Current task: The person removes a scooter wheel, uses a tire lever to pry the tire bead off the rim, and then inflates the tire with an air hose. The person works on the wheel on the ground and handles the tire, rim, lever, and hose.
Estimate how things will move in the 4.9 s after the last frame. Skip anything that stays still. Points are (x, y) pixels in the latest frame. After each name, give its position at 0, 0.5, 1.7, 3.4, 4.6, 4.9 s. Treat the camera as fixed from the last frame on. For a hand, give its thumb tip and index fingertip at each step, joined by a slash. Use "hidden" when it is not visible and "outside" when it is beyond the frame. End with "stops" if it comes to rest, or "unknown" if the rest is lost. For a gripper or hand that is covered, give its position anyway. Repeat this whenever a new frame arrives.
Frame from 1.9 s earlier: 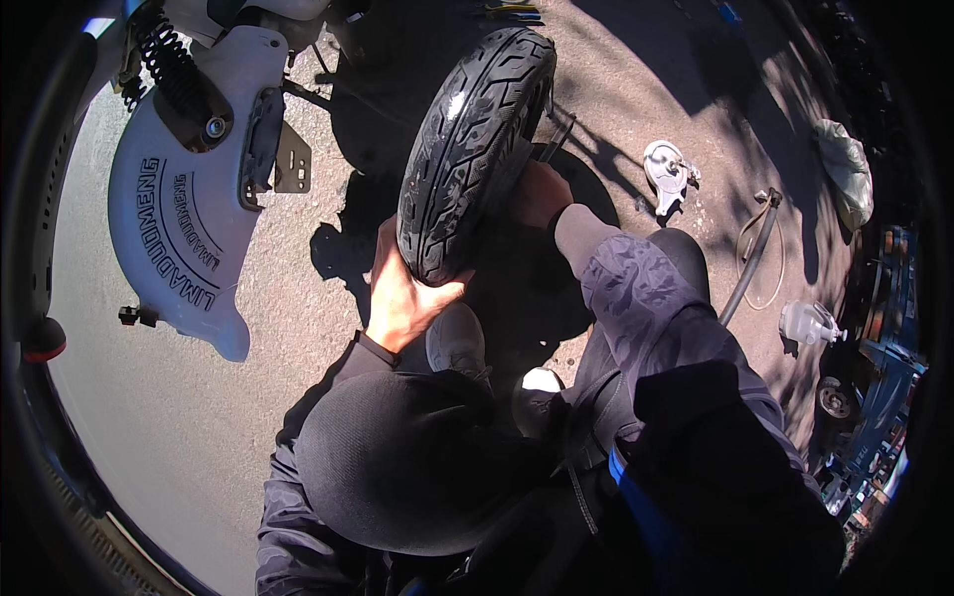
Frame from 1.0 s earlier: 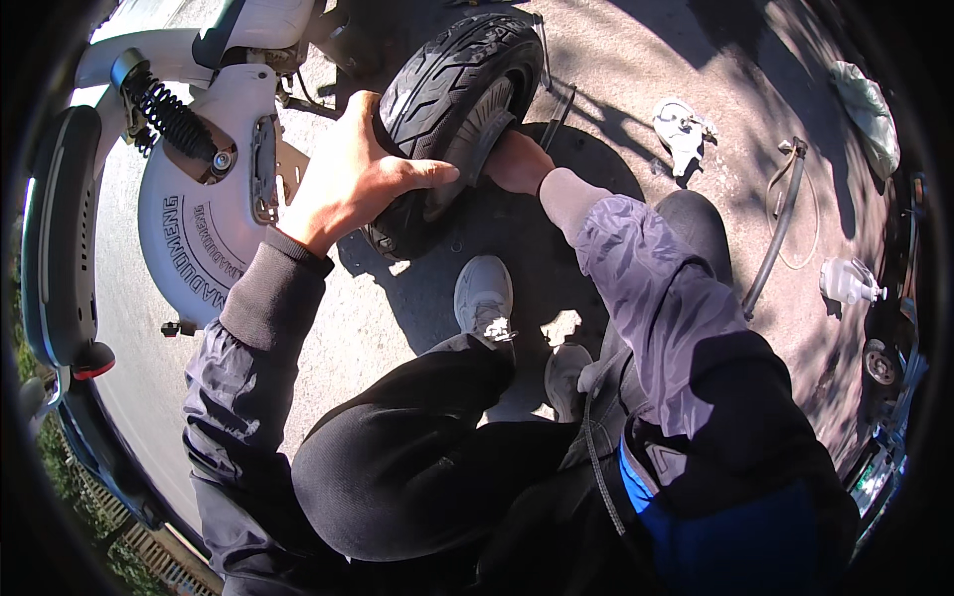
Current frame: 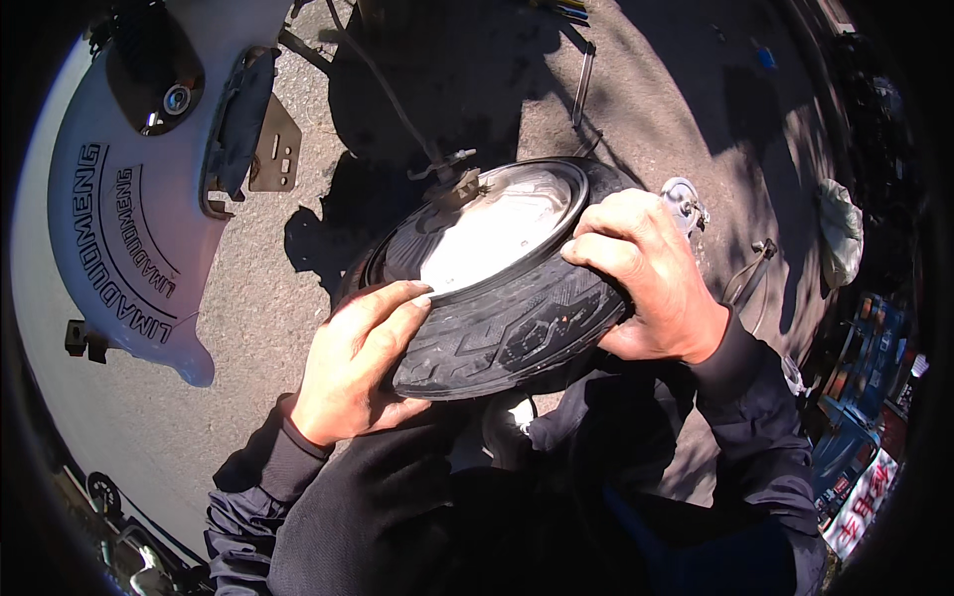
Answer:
scooter wheel with black tire and silver hub: (489, 271) (452, 278) (487, 170) (456, 170) (444, 169) (458, 188)
left hand: (431, 398)/(425, 302) (376, 396)/(359, 321) (451, 234)/(434, 102) (412, 200)/(390, 93) (397, 181)/(378, 91) (395, 228)/(373, 142)
right hand: (598, 305)/(572, 250) (563, 309)/(539, 271) (567, 176)/(539, 106) (558, 172)/(529, 112) (549, 158)/(528, 87) (579, 174)/(542, 101)

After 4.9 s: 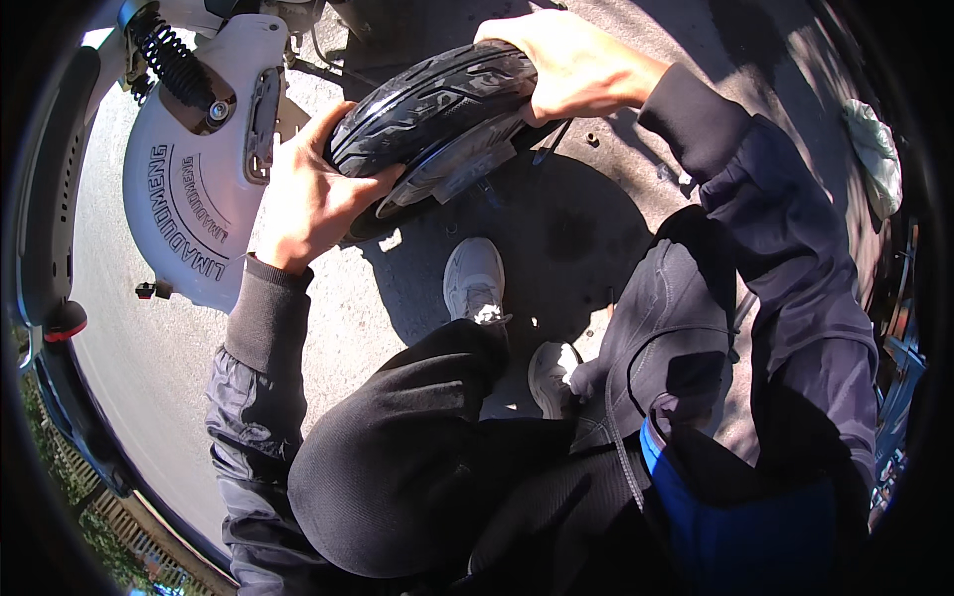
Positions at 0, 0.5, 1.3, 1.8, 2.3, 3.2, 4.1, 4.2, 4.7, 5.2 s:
scooter wheel with black tire and silver hub: (435, 134) (457, 137) (476, 128) (462, 118) (471, 125) (462, 110) (465, 107) (468, 106) (465, 113) (464, 118)
flat metal tire lever: (553, 140) (568, 119) (578, 104) (601, 100) (699, 47) (534, 187) (529, 108) (539, 103) (592, 71) (584, 39)
left hand: (391, 173)/(364, 115) (437, 182)/(402, 85) (413, 163)/(398, 101) (410, 154)/(393, 92) (420, 135)/(400, 80) (411, 101)/(379, 52) (429, 98)/(392, 46) (433, 98)/(404, 54) (440, 101)/(408, 49) (423, 115)/(393, 67)
right hand: (539, 102)/(488, 53) (474, 103)/(464, 77) (559, 127)/(564, 137) (579, 113)/(579, 126) (691, 42)/(672, 37) (549, 186)/(538, 161) (529, 144)/(520, 152) (549, 142)/(539, 126) (623, 95)/(592, 77) (617, 46)/(597, 44)

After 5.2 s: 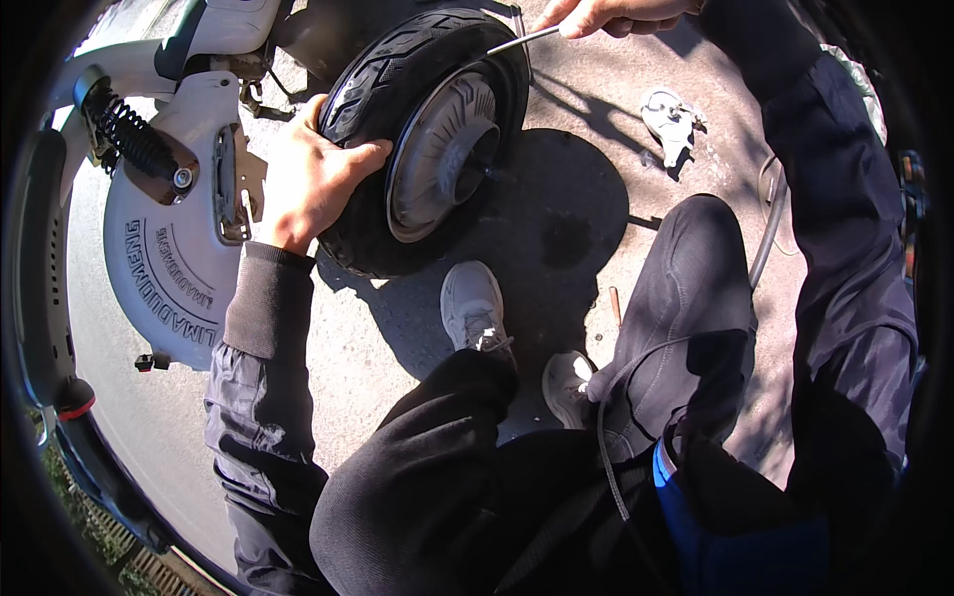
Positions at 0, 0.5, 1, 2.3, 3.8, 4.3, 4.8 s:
scooter wheel with black tire and silver hub: (426, 143) (425, 147) (419, 157) (419, 164) (423, 115) (411, 123) (423, 121)
flat metal tire lever: (534, 36) (514, 29) hidden (492, 194) (405, 71) (378, 91) outside
left hand: (382, 148)/(346, 103) (377, 153)/(339, 109) (377, 156)/(332, 113) (374, 206)/(327, 163) (449, 208)/(434, 208) (366, 188)/(355, 167) (374, 183)/(358, 168)
right hand: (569, 36)/(550, 38) (580, 25)/(569, 16) (564, 5)/(564, 1) (482, 166)/(469, 188) (443, 105)/(461, 107) (435, 116)/(447, 118) outside/(587, 4)

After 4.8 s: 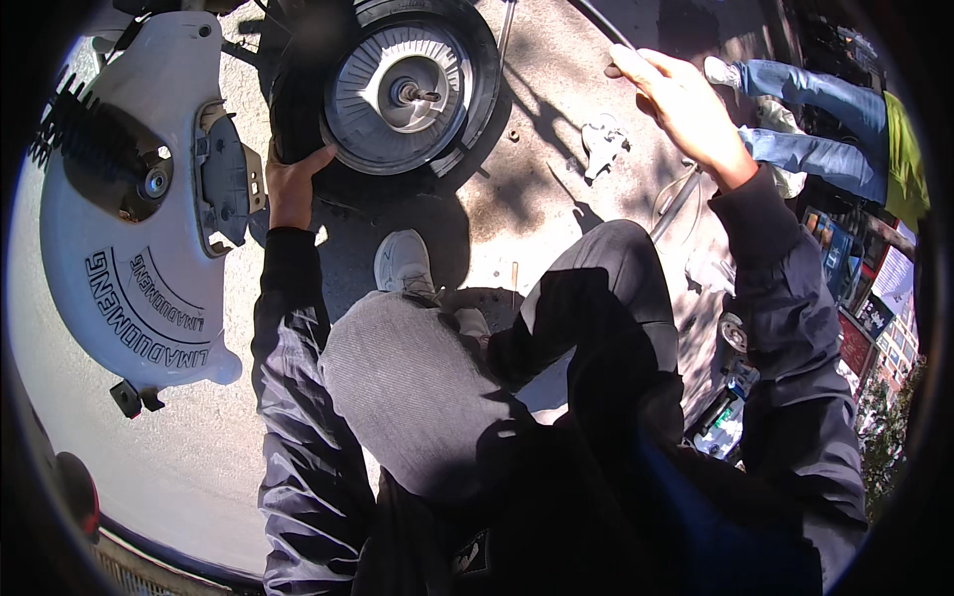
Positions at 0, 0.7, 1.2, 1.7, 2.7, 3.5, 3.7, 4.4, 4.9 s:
flat metal tire lever: (608, 30) (494, 20) (480, 13) (491, 12) (394, 95) (349, 48) (321, 37) outside outside
left hand: (330, 152)/(308, 125) (323, 143)/(303, 115) (325, 142)/(306, 112) (332, 148)/(307, 116) (334, 139)/(311, 107) (339, 125)/(313, 99) (341, 112)/(312, 94) (333, 81)/(308, 90) (335, 92)/(306, 98)
right hand: (618, 61)/(614, 82) (490, 70)/(500, 61) (482, 53)/(498, 38) (494, 57)/(507, 42) (432, 120)/(433, 115) (385, 17)/(380, 20) (326, 6)/outside outside outside

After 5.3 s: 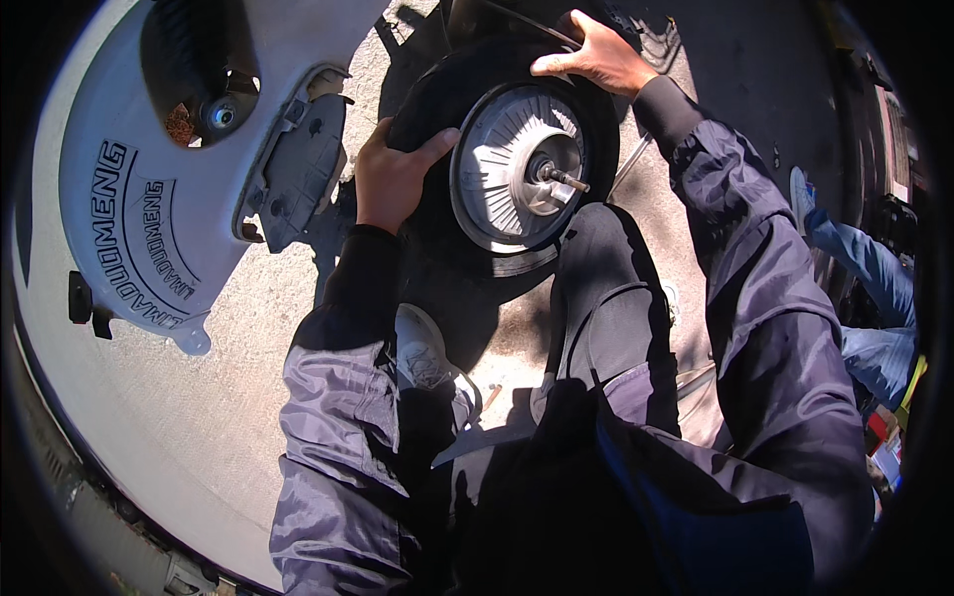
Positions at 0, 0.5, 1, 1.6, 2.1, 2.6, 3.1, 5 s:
flat metal tire lever: (534, 24) (542, 30) (525, 23) (515, 18) (515, 26) (550, 36) (563, 127) (555, 45)
left hand: (455, 138)/(414, 125) (439, 194)/(425, 175) (439, 187)/(423, 178) (441, 182)/(425, 172) (442, 149)/(404, 148) (442, 142)/(409, 145) (443, 140)/(404, 144) (466, 150)/(403, 145)
right hand: (536, 69)/(562, 34) (537, 60)/(541, 48) (533, 70)/(540, 53) (536, 73)/(543, 58) (531, 63)/(545, 50) (575, 62)/(578, 39) (597, 169)/(587, 139) (595, 31)/(608, 25)

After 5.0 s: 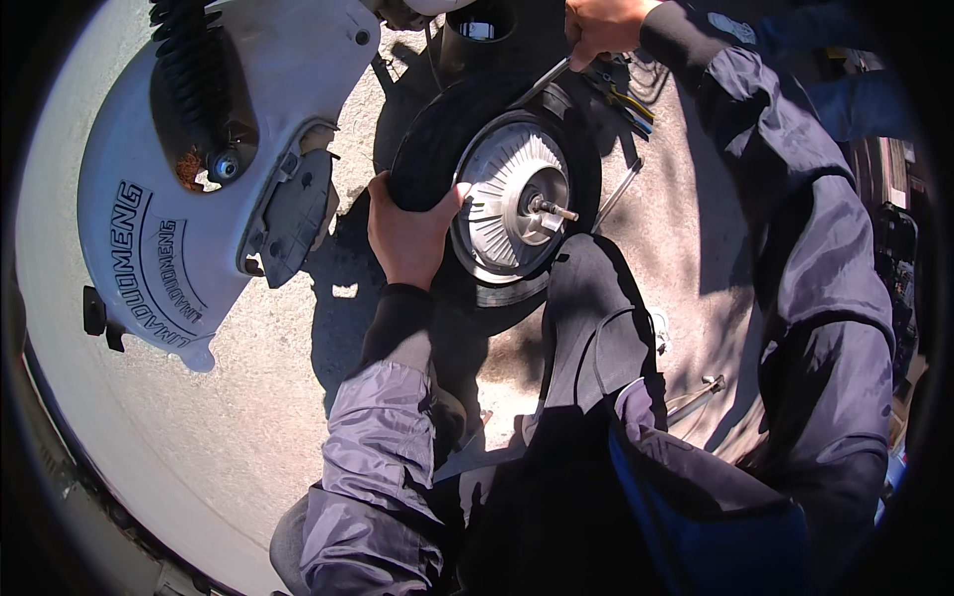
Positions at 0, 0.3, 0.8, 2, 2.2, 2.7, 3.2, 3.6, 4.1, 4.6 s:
flat metal tire lever: (543, 82) (545, 80) (550, 79) (549, 84) (544, 87) (538, 84) (547, 82) (558, 88) (596, 152) (568, 167)
left hand: (457, 187)/(398, 180) (461, 197)/(400, 176) (455, 249)/(433, 227) (456, 135)/(414, 142) (458, 139)/(414, 144) (454, 135)/(399, 140) (451, 137)/(399, 142) (454, 135)/(405, 142) (454, 132)/(406, 136) (455, 129)/(402, 134)
right hand: (581, 67)/(594, 60) (577, 66)/(582, 57) (580, 73)/(587, 63) (576, 79)/(579, 67) (579, 75)/(583, 69) (578, 69)/(580, 60) (586, 64)/(598, 63) (597, 82)/(601, 77) (625, 197)/(618, 180) (583, 207)/(579, 182)

